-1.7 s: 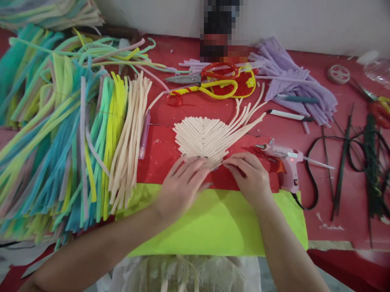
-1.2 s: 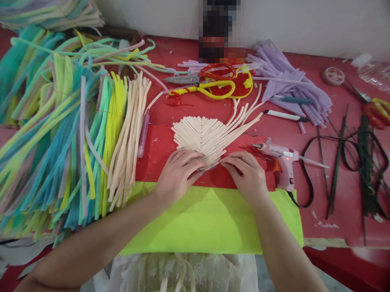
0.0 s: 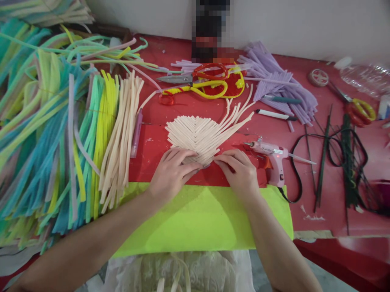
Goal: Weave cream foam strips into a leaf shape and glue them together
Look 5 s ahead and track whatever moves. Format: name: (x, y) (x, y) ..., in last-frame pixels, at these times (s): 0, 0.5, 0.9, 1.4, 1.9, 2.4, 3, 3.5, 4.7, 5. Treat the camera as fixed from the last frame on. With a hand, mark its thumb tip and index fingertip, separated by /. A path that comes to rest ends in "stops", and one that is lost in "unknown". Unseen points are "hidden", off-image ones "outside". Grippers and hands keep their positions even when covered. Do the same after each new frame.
right hand: (219, 160)/(213, 161) (219, 169)/(214, 162) (208, 188)/(206, 168) (208, 186)/(205, 166) (209, 185)/(207, 165) (208, 186)/(208, 165) (208, 185)/(207, 165) (209, 185)/(207, 165) stops

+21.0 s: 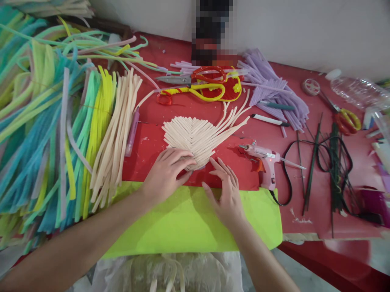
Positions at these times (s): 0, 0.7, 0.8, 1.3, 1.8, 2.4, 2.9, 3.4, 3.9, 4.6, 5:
cream and lilac woven leaf: (191, 141) (191, 141) (191, 141) (191, 141) (191, 141) (191, 141) (189, 142) (192, 142) (191, 127) (198, 129) (198, 126)
left hand: (189, 169)/(196, 164) (190, 169)/(195, 164) (189, 169)/(196, 164) (189, 169)/(195, 164) (190, 171)/(195, 164) (168, 153)/(174, 145) (160, 128)/(159, 121) (172, 134)/(166, 114) (170, 129)/(157, 99) (181, 134)/(176, 125) (177, 127)/(171, 112)
right hand: (205, 184)/(208, 175) (205, 184)/(207, 174) (204, 184)/(206, 174) (204, 185)/(209, 168) (200, 185)/(204, 165) (220, 180)/(220, 165) (208, 147)/(201, 143) (210, 150)/(203, 145) (247, 146)/(247, 131) (223, 146)/(225, 139) (210, 152)/(210, 140)

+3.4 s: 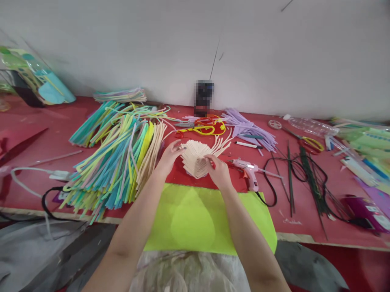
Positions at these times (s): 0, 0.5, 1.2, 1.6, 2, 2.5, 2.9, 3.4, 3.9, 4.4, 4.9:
cream and lilac woven leaf: (197, 158) (196, 148) (200, 149) (200, 147) (196, 147) (197, 149) (196, 150) (204, 144) (204, 144) (203, 144) (200, 147)
left hand: (186, 150)/(182, 142) (185, 146)/(178, 134) (190, 148)/(188, 146) (188, 145)/(185, 140) (182, 147)/(194, 140) (181, 148)/(184, 148) (179, 146)/(183, 146) (191, 150)/(192, 146) (191, 150)/(192, 146) stops
right hand: (207, 160)/(203, 158) (224, 153)/(224, 147) (213, 155)/(215, 153) (206, 158)/(206, 153) (202, 162)/(202, 152) (215, 158)/(217, 147) (209, 157)/(207, 159) (214, 154)/(214, 156) (213, 155)/(214, 160) (213, 155)/(212, 158) (215, 155)/(219, 145)

